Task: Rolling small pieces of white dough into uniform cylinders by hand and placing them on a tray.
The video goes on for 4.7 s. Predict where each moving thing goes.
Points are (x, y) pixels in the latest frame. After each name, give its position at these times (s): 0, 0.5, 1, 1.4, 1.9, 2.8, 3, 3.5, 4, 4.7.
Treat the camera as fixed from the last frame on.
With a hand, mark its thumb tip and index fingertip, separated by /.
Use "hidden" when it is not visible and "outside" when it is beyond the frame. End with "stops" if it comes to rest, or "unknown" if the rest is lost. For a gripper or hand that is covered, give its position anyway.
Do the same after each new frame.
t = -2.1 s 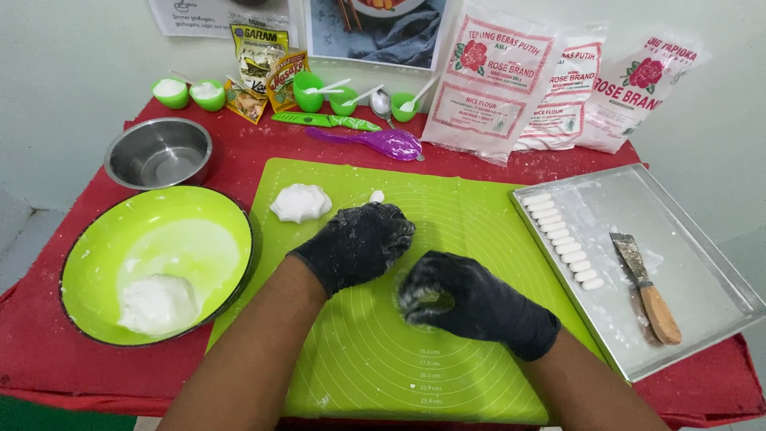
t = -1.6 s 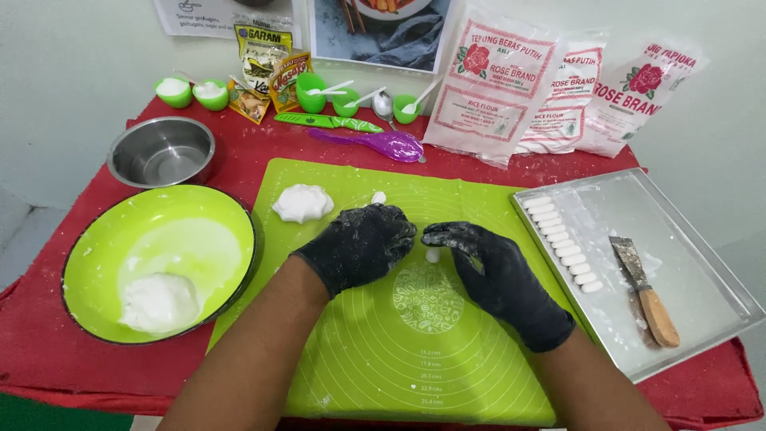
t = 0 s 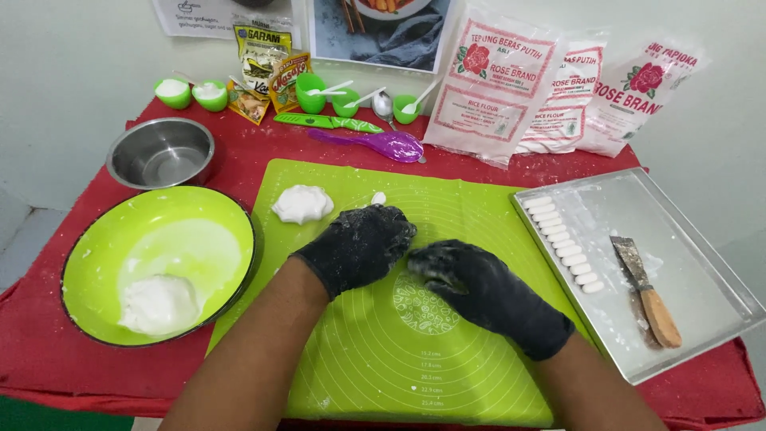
small white dough piece: hidden hidden hidden hidden hidden (422, 263) (417, 268) hidden hidden (434, 287)
left hand: (413, 246)/(404, 239) (412, 241)/(405, 237) (398, 241)/(400, 223) (404, 248)/(407, 227) (395, 241)/(405, 224) (409, 243)/(401, 233) (414, 241)/(403, 240) (394, 239)/(412, 230) stops
right hand: (421, 282)/(413, 263) (434, 257)/(422, 246) (422, 309)/(417, 297) (429, 287)/(418, 276) (448, 306)/(440, 297) (423, 271)/(420, 255) (421, 275)/(412, 264) (435, 309)/(416, 270) (435, 354)/(425, 297) (460, 360)/(446, 320)

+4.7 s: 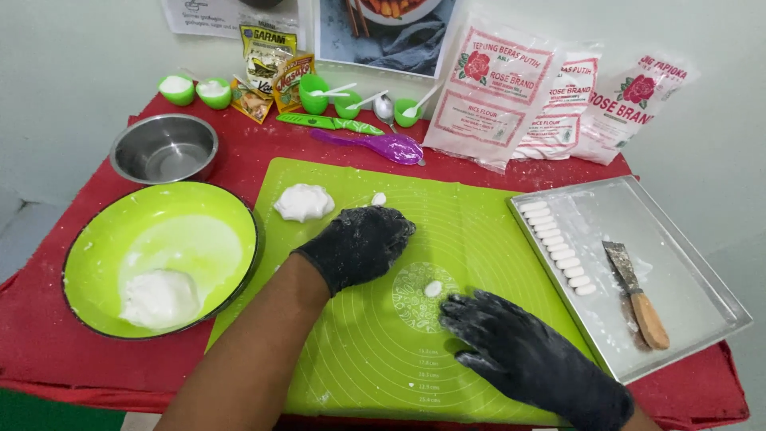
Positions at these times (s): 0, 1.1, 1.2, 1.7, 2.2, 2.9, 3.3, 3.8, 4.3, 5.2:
small white dough piece: (433, 289) (445, 301) (446, 304) (441, 297) (436, 290) (415, 259) (421, 275) hidden hidden hidden
left hand: (395, 240)/(412, 230) (398, 237)/(413, 226) (398, 239)/(413, 227) (384, 239)/(395, 236) (383, 254)/(399, 226) (398, 238)/(392, 223) (383, 239)/(397, 228) stops
right hand: (457, 361)/(445, 321) (469, 378)/(453, 320) (469, 385)/(454, 327) (411, 325)/(402, 262) (469, 384)/(453, 327) (415, 300)/(408, 240) (442, 343)/(422, 293) (424, 353)/(415, 287) (421, 333)/(407, 277) (412, 319)/(405, 249)

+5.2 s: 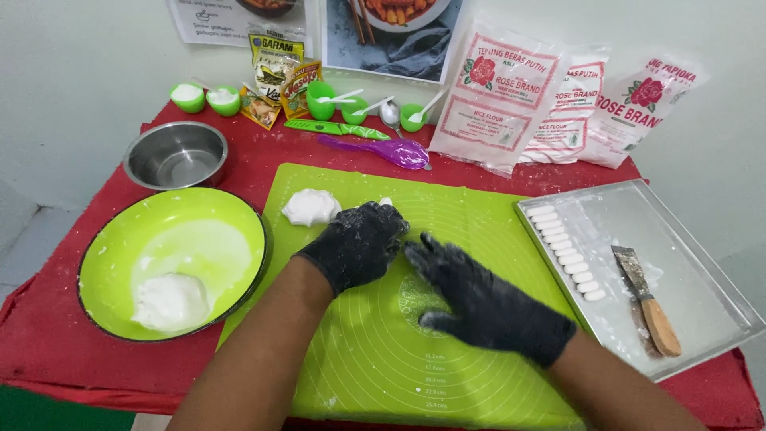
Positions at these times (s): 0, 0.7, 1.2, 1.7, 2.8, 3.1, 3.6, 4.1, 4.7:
small white dough piece: hidden (454, 304) hidden hidden (428, 280) (429, 280) (431, 281) (433, 282) (462, 265)
left hand: (394, 243)/(403, 231) (395, 240)/(405, 229) (396, 242)/(406, 229) (393, 239)/(404, 226) (393, 241)/(402, 230) (397, 240)/(404, 231) (400, 240)/(407, 227) (405, 249)/(401, 226) (410, 249)/(406, 226)
right hand: (419, 323)/(411, 253) (495, 378)/(476, 333) (424, 347)/(411, 279) (433, 342)/(416, 286) (427, 303)/(412, 251) (463, 380)/(441, 314) (458, 384)/(442, 310) (438, 277)/(417, 256) (452, 277)/(447, 258)

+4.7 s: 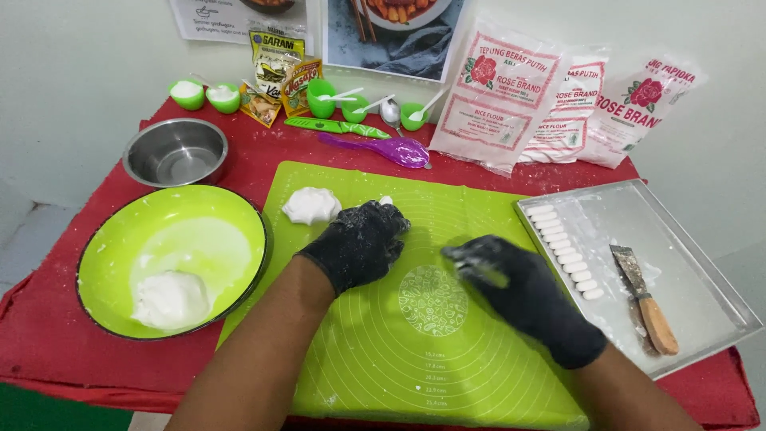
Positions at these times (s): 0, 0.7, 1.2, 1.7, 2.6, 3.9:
small white dough piece: (462, 263) (613, 302) (606, 302) (602, 303) (598, 301) (604, 305)
left hand: (409, 247)/(406, 224) (394, 245)/(406, 228) (398, 245)/(408, 226) (397, 245)/(408, 226) (395, 248)/(405, 228) (399, 179)/(397, 142)
right hand: (452, 275)/(447, 256) (620, 313)/(616, 294) (616, 309)/(613, 291) (616, 312)/(619, 296) (606, 318)/(612, 293) (429, 202)/(441, 176)

